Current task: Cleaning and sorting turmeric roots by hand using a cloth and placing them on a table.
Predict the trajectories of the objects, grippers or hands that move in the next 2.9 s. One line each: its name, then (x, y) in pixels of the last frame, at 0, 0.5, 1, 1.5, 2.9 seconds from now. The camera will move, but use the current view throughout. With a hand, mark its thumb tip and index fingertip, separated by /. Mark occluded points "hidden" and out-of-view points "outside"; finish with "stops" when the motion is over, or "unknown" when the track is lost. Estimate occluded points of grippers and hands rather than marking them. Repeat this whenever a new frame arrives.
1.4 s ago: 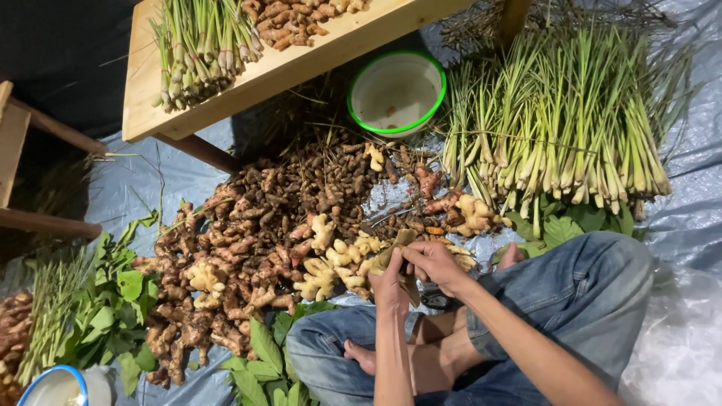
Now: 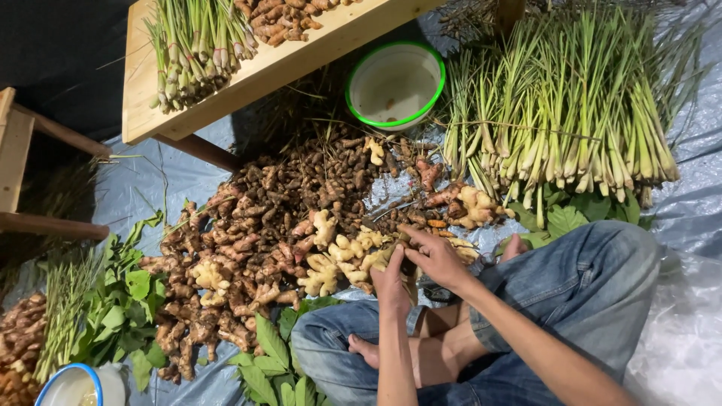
left hand: (398, 246)/(390, 246) (398, 254)/(397, 257) (393, 254)/(396, 255) (386, 255)/(399, 247) (398, 243)/(397, 241)
right hand: (406, 248)/(399, 229) (403, 254)/(403, 239) (407, 233)/(410, 221) (399, 239)/(403, 225) (409, 242)/(405, 242)

